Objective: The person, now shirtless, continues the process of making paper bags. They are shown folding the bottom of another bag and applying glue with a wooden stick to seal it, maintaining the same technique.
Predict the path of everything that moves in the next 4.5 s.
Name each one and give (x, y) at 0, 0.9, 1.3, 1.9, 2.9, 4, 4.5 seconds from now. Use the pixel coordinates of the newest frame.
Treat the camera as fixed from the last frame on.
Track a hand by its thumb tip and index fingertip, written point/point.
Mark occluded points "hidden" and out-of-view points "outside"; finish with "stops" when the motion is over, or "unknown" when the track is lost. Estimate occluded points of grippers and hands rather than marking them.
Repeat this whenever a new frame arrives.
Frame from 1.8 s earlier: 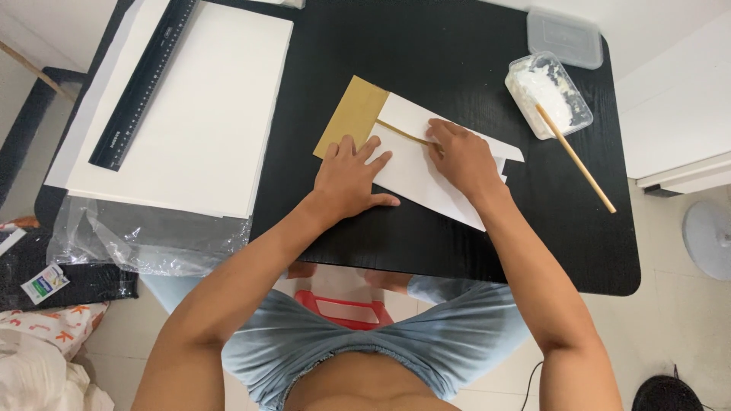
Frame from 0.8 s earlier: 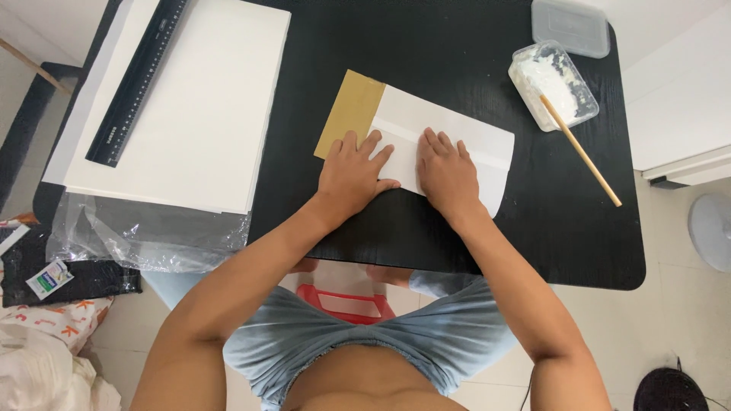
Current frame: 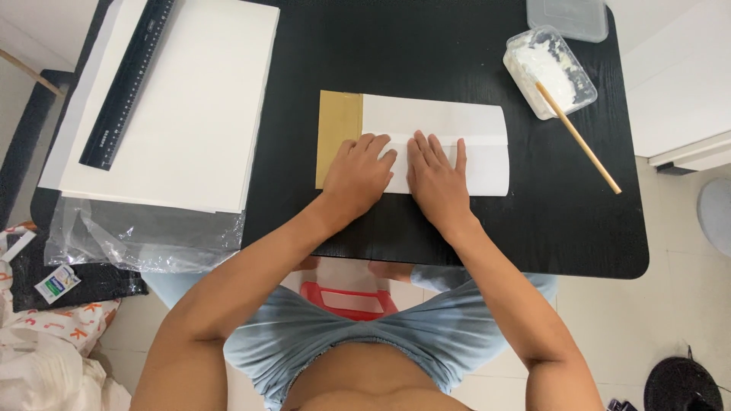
left hand: (389, 173)/(391, 155) (395, 166)/(401, 148) (391, 163)/(400, 145) (387, 161)/(397, 144) (391, 158)/(419, 130) (413, 196)/(402, 162) (412, 190)/(406, 168)
right hand: (414, 167)/(412, 142) (400, 202)/(395, 174) (440, 218)/(454, 188) (487, 192)/(496, 169) (456, 142)/(454, 140) (444, 122)/(442, 119) (438, 136)/(435, 134)

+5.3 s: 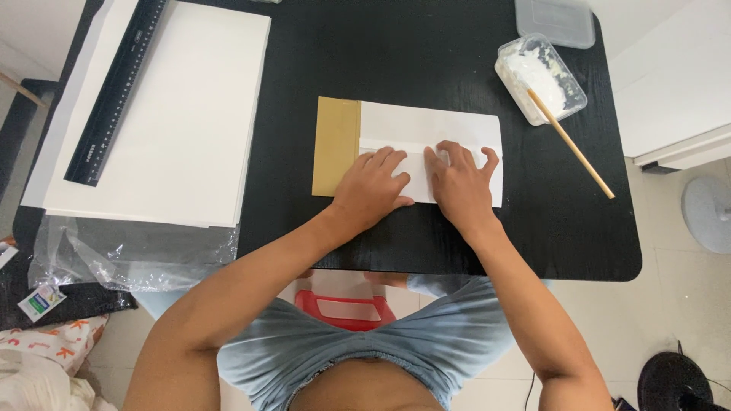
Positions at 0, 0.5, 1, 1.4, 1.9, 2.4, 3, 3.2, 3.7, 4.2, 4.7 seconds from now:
white folded paper sheet: (429, 152) (430, 152) (433, 154) (427, 154) (426, 154) (427, 154) (427, 153) (429, 150) (428, 160) (417, 170) (416, 168)
brown cardboard template: (337, 145) (336, 145) (336, 145) (334, 144) (333, 145) (333, 146) (340, 140) (344, 138) (341, 150) (391, 153) (394, 151)
wooden glue brush: (569, 142) (569, 142) (569, 142) (569, 142) (569, 142) (569, 142) (569, 142) (569, 142) (592, 119) (606, 51) (621, 48)
left hand: (410, 200)/(403, 177) (415, 183)/(413, 160) (414, 183)/(408, 161) (415, 183)/(410, 158) (414, 183)/(409, 160) (412, 186)/(414, 164) (425, 140)/(403, 116) (429, 143)/(404, 115) (427, 155)/(400, 126) (402, 187)/(391, 136) (399, 181)/(394, 132)
right hand: (440, 170)/(431, 158) (444, 173)/(433, 157) (381, 126)/(389, 107) (415, 132)/(438, 109) (468, 132)/(494, 119) (440, 174)/(448, 160) (459, 126)/(464, 99) (499, 160)/(494, 163) (585, 140)/(620, 125) (587, 49)/(577, 58) (606, 48)/(595, 53)

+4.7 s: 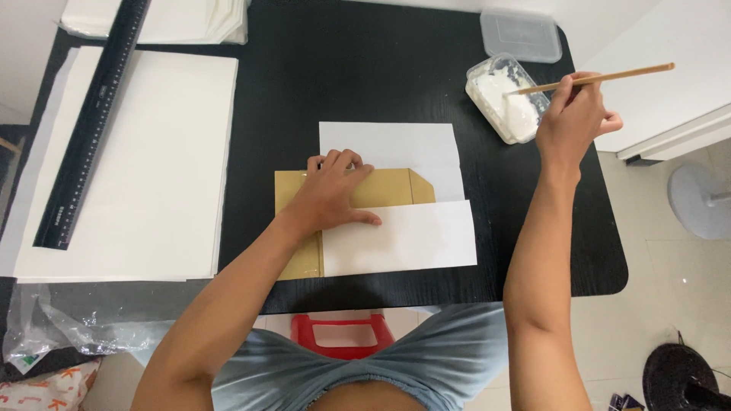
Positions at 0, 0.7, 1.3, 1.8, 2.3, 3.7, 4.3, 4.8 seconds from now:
brown cardboard template: (372, 192) (369, 194) (370, 198) (373, 195) (371, 197) (364, 203) stops
wooden glue brush: (587, 80) (589, 90) (592, 85) (601, 86) (554, 76) (417, 118) (432, 124) (444, 131)
right hand: (572, 81)/(562, 85) (570, 84)/(560, 89) (570, 82)/(561, 88) (578, 83)/(564, 97) (538, 65)/(534, 77) (391, 119)/(387, 120) (407, 125)/(403, 123) (421, 132)/(415, 128)

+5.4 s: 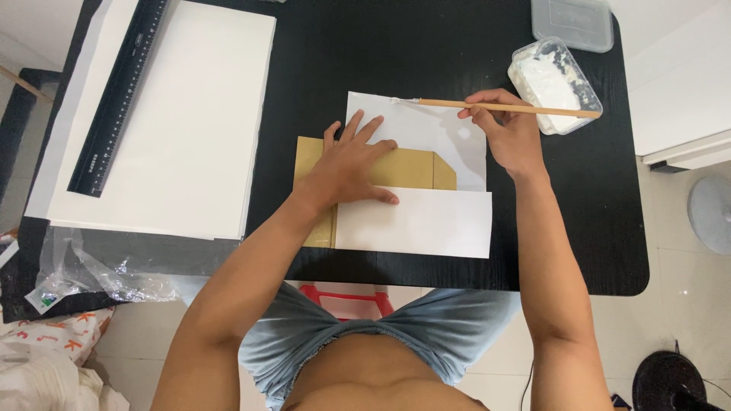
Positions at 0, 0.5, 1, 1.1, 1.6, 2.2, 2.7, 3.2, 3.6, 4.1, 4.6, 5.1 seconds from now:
wooden glue brush: (499, 107) (510, 113) (519, 119) (523, 120) (539, 122) (569, 126) (605, 121) (559, 105) (561, 108) (581, 110) (655, 90) (644, 99)
right hand: (469, 107)/(464, 100) (484, 106)/(475, 104) (493, 113)/(486, 107) (494, 114)/(489, 109) (509, 116)/(504, 113) (541, 120)/(537, 119) (584, 109)/(573, 109) (537, 100)/(527, 102) (539, 103)/(529, 104) (550, 107)/(543, 107) (640, 87)/(632, 88) (620, 89)/(613, 86)

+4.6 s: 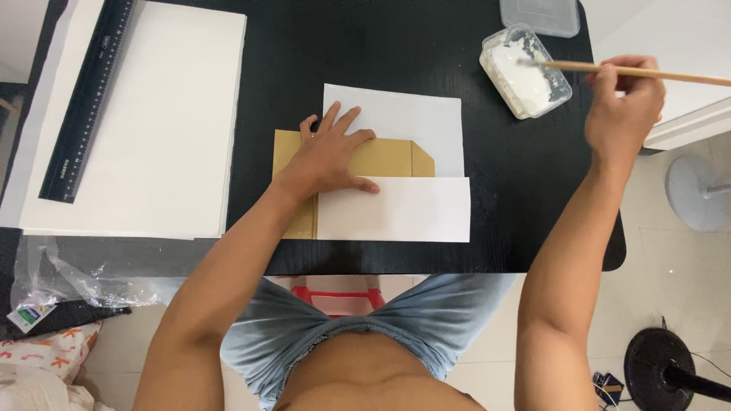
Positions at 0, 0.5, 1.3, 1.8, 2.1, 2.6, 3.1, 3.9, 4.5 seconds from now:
wooden glue brush: (625, 71) (615, 80) (620, 70) (645, 69) (623, 51) (635, 63) (626, 61) (438, 69) (431, 74)
right hand: (611, 69)/(604, 70) (593, 72)/(586, 69) (588, 71)/(580, 74) (610, 71)/(600, 70) (592, 63)/(581, 63) (602, 69)/(594, 67) (595, 52)/(589, 53) (412, 70)/(407, 72) (404, 77)/(399, 75)

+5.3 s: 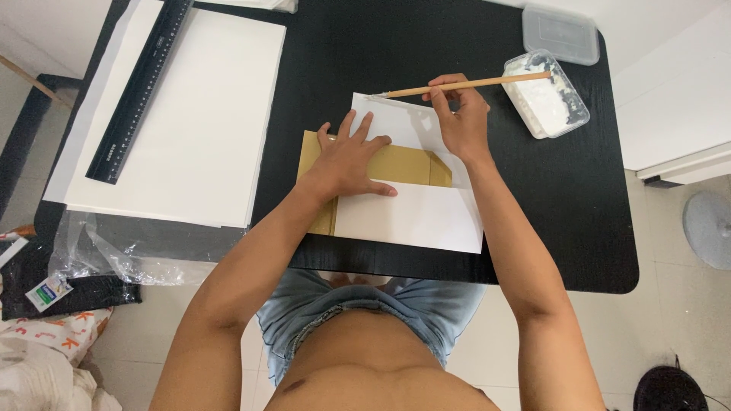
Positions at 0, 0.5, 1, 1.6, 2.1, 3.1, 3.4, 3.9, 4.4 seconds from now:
wooden glue brush: (459, 86) (474, 91) (495, 99) (522, 110) (538, 120) (592, 124) (571, 119) (572, 119) (617, 115)
right hand: (433, 86)/(429, 86) (447, 91)/(443, 91) (470, 98)/(464, 98) (495, 107)/(488, 104) (511, 118)/(505, 113) (565, 118)/(560, 115) (550, 114)/(541, 114) (548, 113)/(542, 115) (586, 109)/(582, 112)

